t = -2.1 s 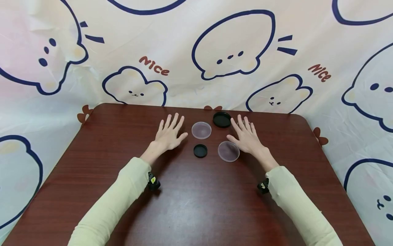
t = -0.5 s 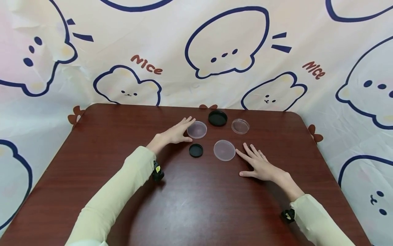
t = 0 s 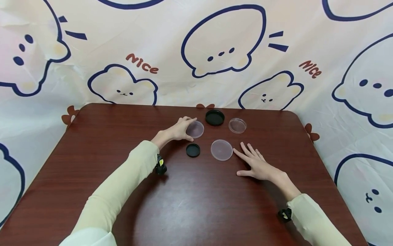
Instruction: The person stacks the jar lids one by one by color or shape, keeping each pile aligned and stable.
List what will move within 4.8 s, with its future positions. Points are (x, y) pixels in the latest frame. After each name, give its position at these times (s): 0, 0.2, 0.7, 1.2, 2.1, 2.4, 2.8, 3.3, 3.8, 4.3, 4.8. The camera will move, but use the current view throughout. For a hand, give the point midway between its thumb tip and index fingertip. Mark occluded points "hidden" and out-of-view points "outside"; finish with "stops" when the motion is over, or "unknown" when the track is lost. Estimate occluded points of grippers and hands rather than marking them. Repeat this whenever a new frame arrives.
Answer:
frosted plastic lid: (222, 150) (222, 150) (222, 150) (222, 150) (223, 150) (224, 150) (220, 145) (199, 132) (192, 130) stops
left hand: (191, 129) (191, 128) (188, 131) (188, 130) (221, 148) (220, 150) (217, 145) (196, 132) (188, 129) (189, 129) (194, 125)

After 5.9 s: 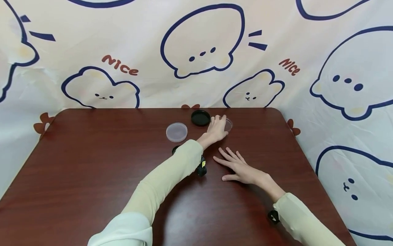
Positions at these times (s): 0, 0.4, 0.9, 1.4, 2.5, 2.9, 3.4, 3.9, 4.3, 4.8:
clear plastic lid: (227, 125) (227, 125) (230, 125) (219, 125) (175, 129) (171, 131) (173, 132) stops
left hand: (223, 123) (221, 124) (225, 125) (216, 125) (174, 125) (171, 127) (172, 129) (174, 127) (191, 116) (197, 117)

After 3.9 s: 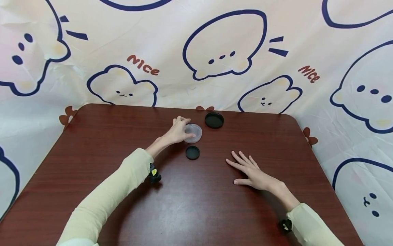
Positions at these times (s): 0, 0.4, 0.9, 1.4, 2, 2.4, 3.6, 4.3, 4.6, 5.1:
large black lid: (214, 120) (214, 120) (217, 120) (219, 123) (225, 130) stops
left hand: (190, 127) (206, 117) (212, 118) (213, 123) (218, 129) (218, 130) (186, 150) (188, 153) (189, 153) (195, 150)

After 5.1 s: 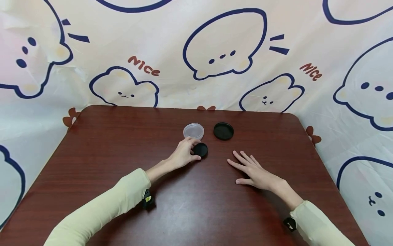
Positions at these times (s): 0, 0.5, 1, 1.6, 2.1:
small black lid: (200, 150) (209, 142) (223, 131) (227, 131) (227, 132)
left hand: (196, 150) (207, 143) (220, 130) stops

